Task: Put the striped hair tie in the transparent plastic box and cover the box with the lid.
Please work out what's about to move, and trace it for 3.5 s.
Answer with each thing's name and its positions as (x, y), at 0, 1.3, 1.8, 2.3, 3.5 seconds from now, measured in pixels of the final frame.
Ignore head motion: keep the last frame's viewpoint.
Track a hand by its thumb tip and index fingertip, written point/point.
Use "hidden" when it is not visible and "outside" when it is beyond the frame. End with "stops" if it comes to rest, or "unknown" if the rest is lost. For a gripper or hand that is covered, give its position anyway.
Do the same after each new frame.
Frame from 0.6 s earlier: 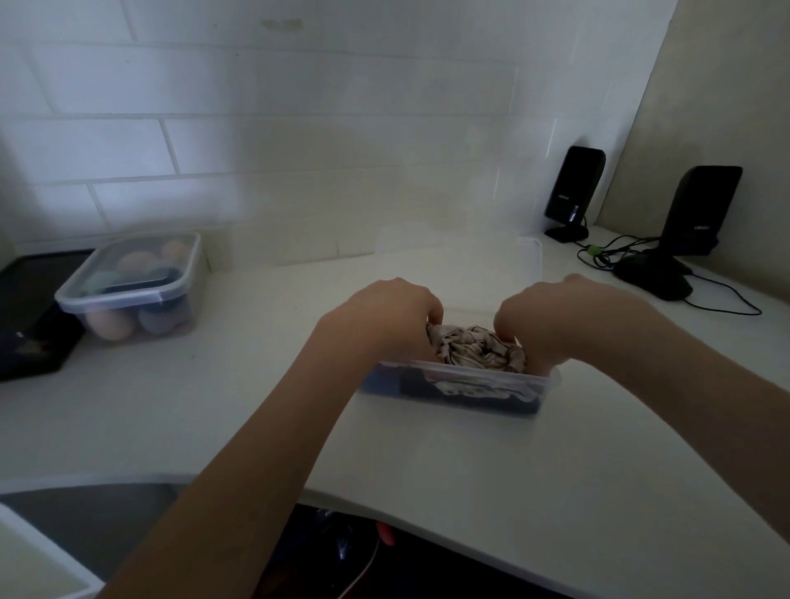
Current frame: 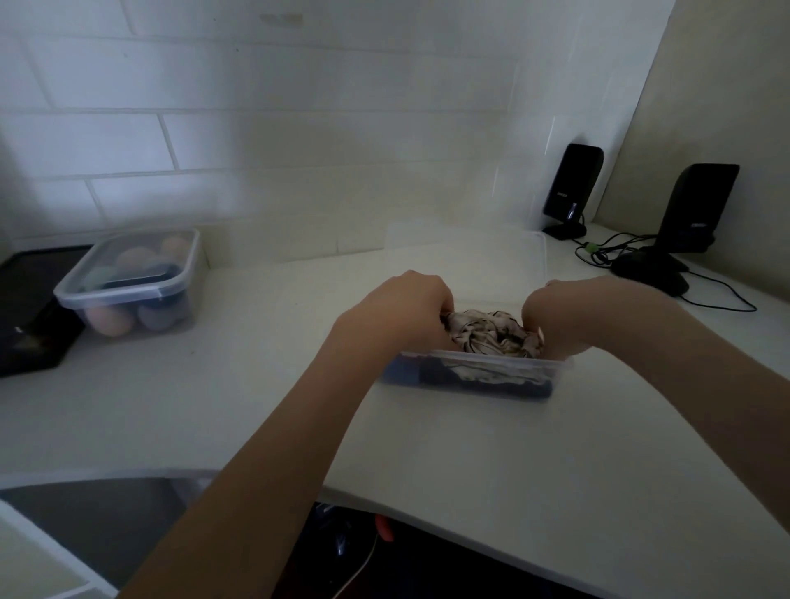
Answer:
striped hair tie: (491, 340) (495, 337) (495, 337) (483, 330) (333, 264)
shallow transparent plastic box: (469, 363) (464, 358) (465, 359) (461, 352) (316, 284)
transparent plastic box lid: (468, 262) (477, 301) (472, 326) (464, 320) (311, 258)
left hand: (461, 347)/(445, 325) (345, 247)/(357, 239) (419, 320)/(423, 295) (431, 336)/(435, 302) (273, 305)/(294, 290)
right hand: (549, 353)/(542, 342) (551, 318)/(538, 307) (570, 322)/(536, 326) (510, 329)/(505, 284) (347, 282)/(340, 259)

